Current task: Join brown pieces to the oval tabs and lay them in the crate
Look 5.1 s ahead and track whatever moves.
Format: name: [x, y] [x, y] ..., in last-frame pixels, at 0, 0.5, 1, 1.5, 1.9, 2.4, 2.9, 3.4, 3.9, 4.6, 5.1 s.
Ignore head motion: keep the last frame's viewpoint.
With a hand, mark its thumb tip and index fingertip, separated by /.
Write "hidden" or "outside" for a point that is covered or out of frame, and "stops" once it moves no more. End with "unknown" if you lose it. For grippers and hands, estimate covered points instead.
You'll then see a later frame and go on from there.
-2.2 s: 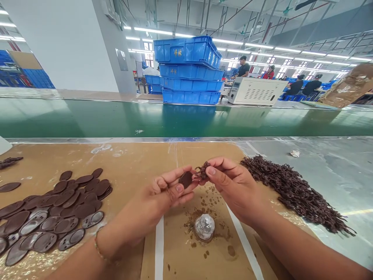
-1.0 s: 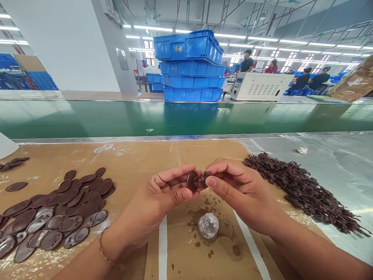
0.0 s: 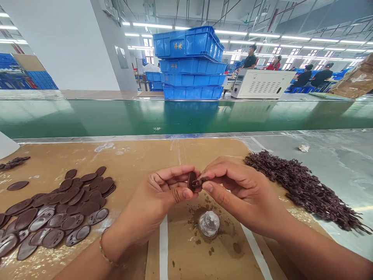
left hand: [198, 190]/[195, 171] [199, 188]/[196, 170] [201, 192]/[196, 173] [202, 191]/[196, 173] [201, 192]/[198, 175] [200, 192]/[199, 177] [201, 192]/[198, 177] [202, 194]/[199, 178] [204, 194]/[200, 178] [204, 193]/[201, 176] [202, 190]/[198, 177]
right hand: [205, 187]/[203, 184] [201, 184]/[201, 190] [201, 186]/[202, 194] [202, 186]/[202, 193] [201, 187]/[204, 191] [199, 192]/[207, 192] [198, 191]/[208, 191] [199, 191]/[207, 192] [200, 192]/[207, 193] [199, 191]/[206, 193] [200, 188]/[206, 192]

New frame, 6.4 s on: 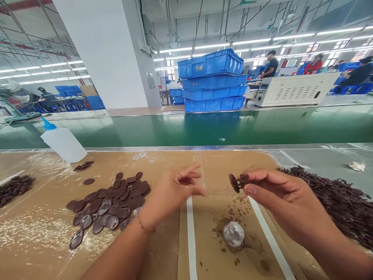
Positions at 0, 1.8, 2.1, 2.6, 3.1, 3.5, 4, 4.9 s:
brown oval tab: [234, 183] outside outside hidden hidden hidden hidden hidden
brown pronged piece: [242, 180] outside outside hidden hidden hidden hidden hidden
brown pronged piece: hidden hidden hidden hidden hidden [254, 214] [236, 229] [236, 229]
right hand: [244, 188]/[244, 185] outside outside outside [347, 216]/[344, 219] [253, 210]/[249, 211] [239, 232]/[236, 236] [238, 231]/[237, 234]

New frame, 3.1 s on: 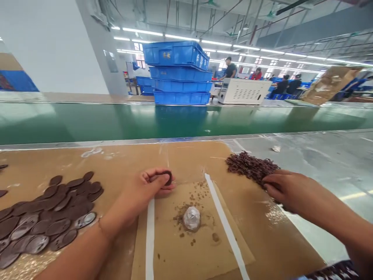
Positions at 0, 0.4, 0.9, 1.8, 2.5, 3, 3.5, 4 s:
brown oval tab: [167, 177] [166, 180] [167, 180] [168, 181] [181, 184] [185, 189] stops
brown pronged piece: hidden [203, 197] [190, 215] [190, 214] [198, 188] [195, 183] [189, 187] [187, 190]
left hand: [174, 173]/[172, 173] [172, 176]/[169, 177] [173, 177]/[170, 177] [175, 179]/[172, 177] [183, 186]/[187, 172] [190, 201]/[192, 177] [189, 201]/[192, 181] [189, 201]/[190, 182]
right hand: [266, 184]/[265, 187] [202, 194]/[200, 195] [191, 216]/[189, 221] [192, 215]/[190, 218] [199, 182]/[197, 180] [197, 179]/[195, 176] [192, 188]/[189, 185] [191, 191]/[186, 189]

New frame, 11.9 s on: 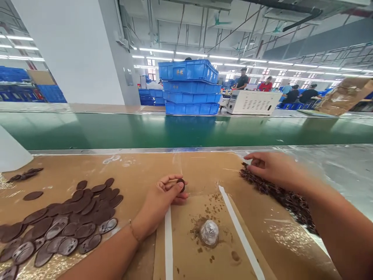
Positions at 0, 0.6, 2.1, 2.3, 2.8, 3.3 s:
brown oval tab: [181, 185] [183, 188] [183, 185] [187, 187] [202, 205] [202, 206]
brown pronged piece: [245, 166] [213, 222] [208, 224] [212, 203] [211, 202] [207, 204]
left hand: [186, 182]/[181, 178] [188, 186]/[187, 180] [189, 191]/[185, 177] [192, 195]/[189, 178] [208, 217]/[207, 192] [208, 219]/[207, 194]
right hand: [248, 168]/[243, 165] [214, 222]/[216, 229] [212, 226]/[216, 236] [213, 204]/[215, 207] [212, 200]/[214, 201] [210, 204]/[211, 204]

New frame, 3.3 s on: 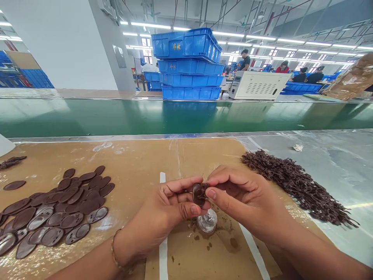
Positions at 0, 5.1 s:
brown oval tab: [198, 194] [189, 196]
brown pronged piece: [204, 192] [194, 194]
right hand: [208, 192]/[208, 192] [196, 194]/[205, 201]

